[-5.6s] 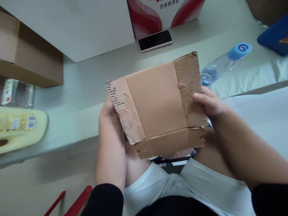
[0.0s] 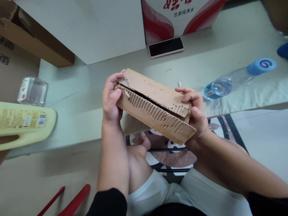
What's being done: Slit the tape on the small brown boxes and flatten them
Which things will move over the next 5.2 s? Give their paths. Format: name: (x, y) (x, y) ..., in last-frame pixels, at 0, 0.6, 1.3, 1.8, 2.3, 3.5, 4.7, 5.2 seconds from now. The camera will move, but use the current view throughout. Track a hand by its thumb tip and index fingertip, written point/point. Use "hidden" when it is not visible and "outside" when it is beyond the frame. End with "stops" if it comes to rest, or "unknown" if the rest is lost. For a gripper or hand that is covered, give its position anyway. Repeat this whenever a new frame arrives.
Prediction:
small brown cardboard box: (154, 107) (160, 99) (145, 89) (139, 60) (161, 77) (145, 85) (154, 87) (154, 87)
left hand: (121, 91)/(123, 77) (129, 89)/(130, 82) (107, 88)/(109, 83) (122, 83)/(135, 88) (147, 97)/(144, 105) (153, 101)/(162, 99) (153, 100)/(154, 101) (153, 102)/(155, 96)
right hand: (189, 110)/(180, 103) (200, 92)/(190, 88) (189, 90)/(178, 85) (176, 108)/(172, 80) (188, 97)/(182, 81) (168, 111)/(162, 96) (170, 114)/(162, 100) (171, 114)/(163, 101)

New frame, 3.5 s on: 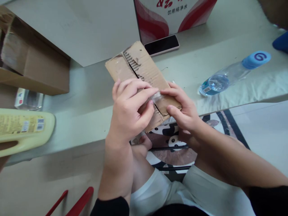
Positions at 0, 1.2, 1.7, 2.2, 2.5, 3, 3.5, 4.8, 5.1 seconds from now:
small brown cardboard box: (142, 84) (152, 86) (152, 86) (151, 87) (151, 87) (151, 88) (152, 87) stops
left hand: (149, 100)/(159, 97) (148, 98)/(150, 99) (149, 100)/(151, 95) (144, 97)/(146, 96) (142, 100)/(148, 97) (143, 97)/(148, 96) (152, 96)/(151, 93) (151, 97)/(148, 87) (150, 96)/(148, 89)
right hand: (165, 109)/(158, 94) (167, 112)/(158, 98) (169, 112)/(160, 99) (162, 117)/(158, 101) (164, 117)/(159, 103) (166, 116)/(162, 105) (167, 114)/(161, 104) (171, 106)/(161, 96) (177, 104)/(164, 101)

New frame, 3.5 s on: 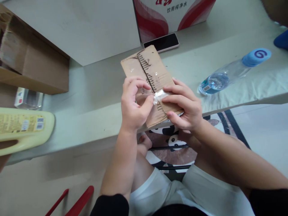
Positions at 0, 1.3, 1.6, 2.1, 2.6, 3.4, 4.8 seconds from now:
white utility knife: hidden hidden hidden hidden (186, 98) hidden (219, 99)
left hand: (151, 94)/(149, 92) (150, 96)/(147, 86) (149, 95)/(147, 88) (157, 99)/(149, 90) (155, 97)/(148, 89) (154, 92)/(150, 87) (162, 101)/(149, 80)
right hand: (166, 113)/(160, 103) (170, 105)/(159, 95) (176, 102)/(163, 100) (175, 103)/(161, 102) (185, 103)/(186, 90) unknown

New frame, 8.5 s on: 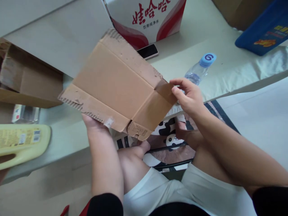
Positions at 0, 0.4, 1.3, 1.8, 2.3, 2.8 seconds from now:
small brown cardboard box: (122, 87) (116, 93) (148, 43) (169, 9) hidden hidden
small brown cardboard box: (31, 78) (31, 78) (31, 78) (31, 78) (38, 82) (72, 83)
left hand: (81, 92)/(94, 83) (71, 102)/(75, 88) (63, 105)/(75, 100) (52, 112)/(58, 109) (38, 127)/(38, 125) (5, 157)/(17, 152)
right hand: (171, 88)/(169, 83) (156, 99)/(163, 102) unknown

